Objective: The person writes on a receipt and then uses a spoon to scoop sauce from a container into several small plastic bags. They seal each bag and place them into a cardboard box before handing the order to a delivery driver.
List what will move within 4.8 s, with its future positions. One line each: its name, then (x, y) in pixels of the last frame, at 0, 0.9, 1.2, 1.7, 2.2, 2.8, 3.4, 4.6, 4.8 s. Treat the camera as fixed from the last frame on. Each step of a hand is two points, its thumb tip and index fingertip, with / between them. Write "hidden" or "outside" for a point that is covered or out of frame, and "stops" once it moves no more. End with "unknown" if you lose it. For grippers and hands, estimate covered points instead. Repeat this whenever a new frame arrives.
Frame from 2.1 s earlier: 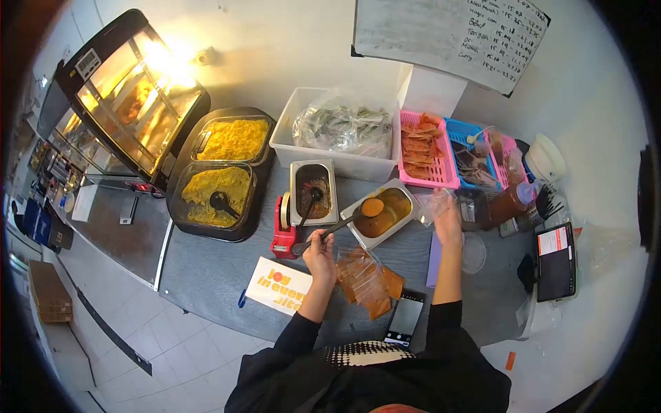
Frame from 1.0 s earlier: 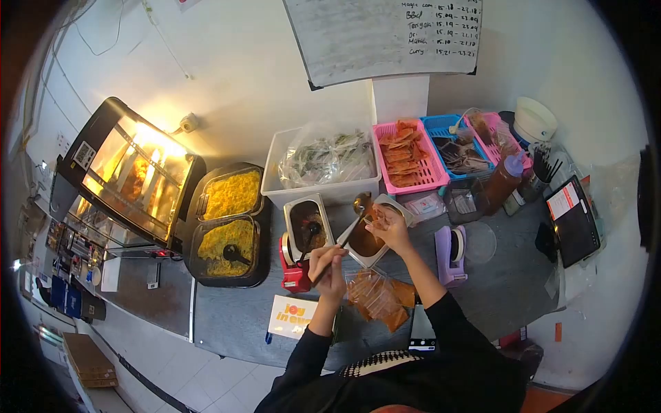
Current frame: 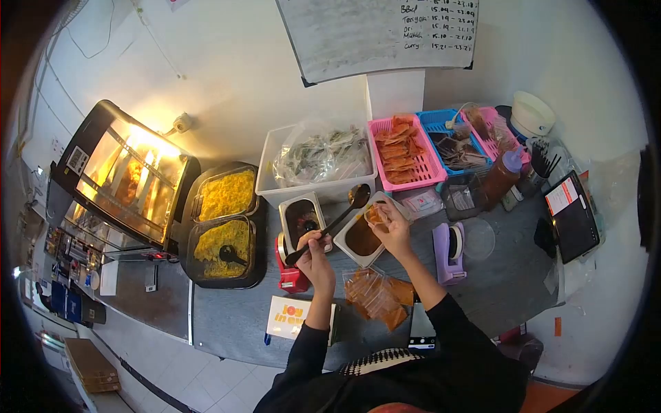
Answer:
black ladle: (330, 227) (341, 249) stops
small clear plastic bag: (376, 216) (389, 203) (375, 211) (371, 229) (368, 259) (381, 302) (384, 329) (375, 302) (377, 301)
left hand: (310, 240)/(317, 236) (347, 258)/(317, 246) (375, 226)/(369, 214) (353, 230)/(347, 222) (347, 260)/(323, 257) (377, 296)/(358, 285) (382, 336)/(370, 324) (372, 319)/(370, 312) (375, 323)/(374, 317)
right hand: (371, 225)/(382, 196) (381, 212)/(404, 183) (370, 214)/(391, 186) (381, 216)/(398, 191) (380, 243)/(407, 234) (389, 287)/(402, 278) (388, 328)/(401, 322) (420, 229)/(404, 199) (440, 189)/(441, 176)

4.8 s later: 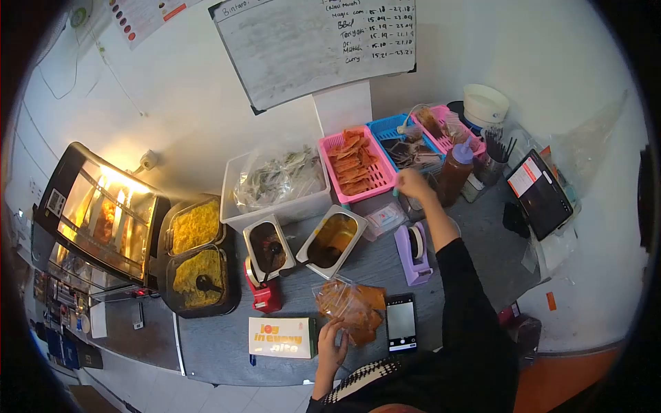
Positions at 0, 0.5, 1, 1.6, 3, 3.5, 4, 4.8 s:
small clear plastic bag: (345, 309) (350, 308) (356, 305) (359, 301) hidden hidden hidden hidden
small clear plastic bag: hidden hidden hidden (420, 194) (408, 258) (380, 318) (364, 323) (335, 314)
left hand: (347, 330)/(345, 324) (355, 336)/(354, 331) (375, 329)/(373, 324) (388, 314)/(388, 305) (394, 282)/(396, 281) (388, 329)/(386, 329) (373, 337)/(373, 337) (343, 321)/(338, 306)
right hand: (395, 193)/(395, 181) (420, 192)/(419, 189) (409, 203)/(405, 196) (415, 177)/(420, 175) (434, 255)/(442, 246) (396, 333)/(396, 324) (373, 342)/(375, 328) (349, 326)/(339, 301)

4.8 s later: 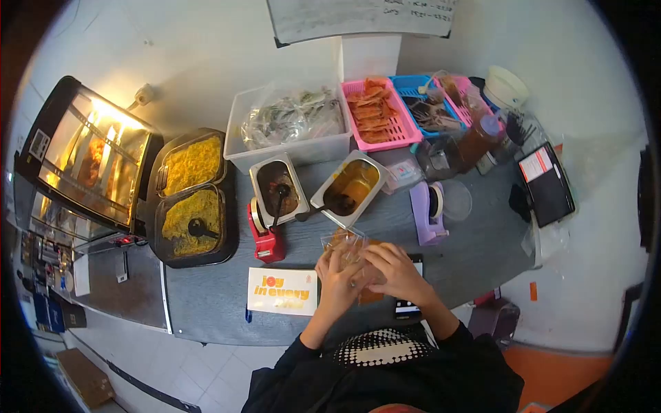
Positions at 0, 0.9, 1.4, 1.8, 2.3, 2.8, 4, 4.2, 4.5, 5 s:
black ladle: (318, 211) (342, 209) (344, 219) (344, 222) (326, 237) (327, 213) (320, 186) (339, 182) (354, 182) (325, 210)
steel pan of orange sauce: (350, 189) (350, 189) (343, 203) (341, 204) (339, 208) (348, 186) stops
small clear plastic bag: (358, 268) (370, 186) (368, 197) (360, 196) (355, 210) (384, 182) (355, 165) (360, 166) (364, 167) (395, 173)
left hand: (365, 276)/(362, 259) (341, 233)/(342, 223) (343, 250)/(349, 239) (342, 253)/(349, 243) (317, 243)/(322, 243) (307, 228)/(313, 226) (310, 203)/(314, 199) (335, 208)/(338, 201) (349, 215)/(351, 208) (320, 213)/(322, 213)
right hand: (371, 282)/(365, 254) (364, 191)/(354, 175) (363, 205)/(350, 190) (356, 202)/(344, 188) (351, 217)/(339, 199) (385, 164)/(370, 162) (345, 177)/(365, 139) (348, 176)/(369, 139) (350, 172)/(369, 142) (403, 159)/(399, 148)

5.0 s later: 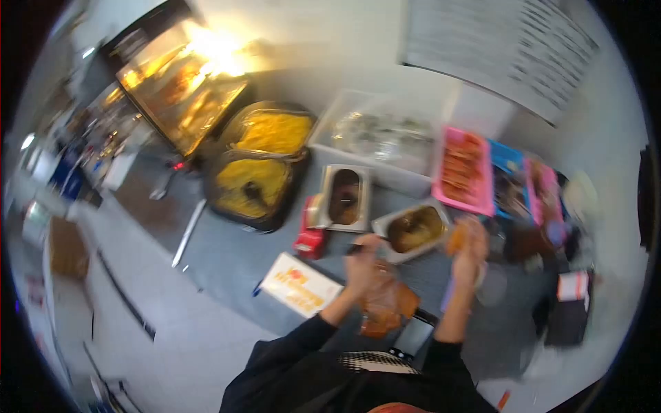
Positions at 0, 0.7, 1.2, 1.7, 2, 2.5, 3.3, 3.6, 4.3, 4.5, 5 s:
black ladle: (380, 241) (386, 264) (391, 255) (381, 262) (367, 256) (386, 238) (391, 216) (401, 221) (411, 225) (388, 228) (385, 235)
steel pan of orange sauce: (412, 229) (395, 237) (395, 241) (392, 242) (392, 242) (416, 224) (417, 229) stops
small clear plastic bag: (458, 239) (431, 249) (425, 252) (419, 257) (413, 264) (447, 245) (454, 234) (437, 222) (435, 221) (443, 226) (419, 267)
left hand: (375, 242)/(376, 242) (382, 289)/(386, 278) (376, 283)/(387, 275) (374, 281)/(380, 274) (350, 256)/(356, 257) (363, 242)/(369, 241) (361, 225)/(368, 221) (379, 231)/(384, 229) (391, 238)/(394, 236) (370, 230)/(377, 229) (423, 282)/(411, 252)
right hand: (470, 230)/(471, 217) (438, 235)/(432, 227) (427, 244)/(424, 234) (418, 252)/(415, 243) (416, 257)/(415, 245) (454, 235)/(450, 226) (447, 230)/(462, 217) (428, 216)/(447, 204) (426, 218)/(445, 206) (431, 222)/(453, 213) (405, 266)/(436, 243)

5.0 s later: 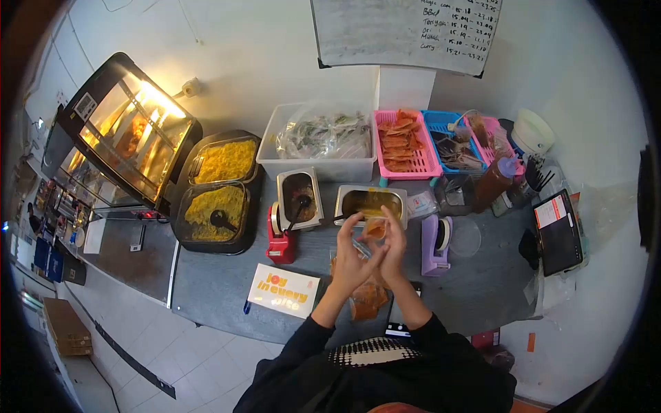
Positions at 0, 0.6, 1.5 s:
small clear plastic bag: (374, 232) (362, 311) (365, 298)
left hand: (380, 243)/(358, 218) (350, 321)/(343, 315) (356, 298)/(349, 289)
right hand: (363, 237)/(383, 208) (369, 314)/(371, 314) (378, 287)/(381, 283)

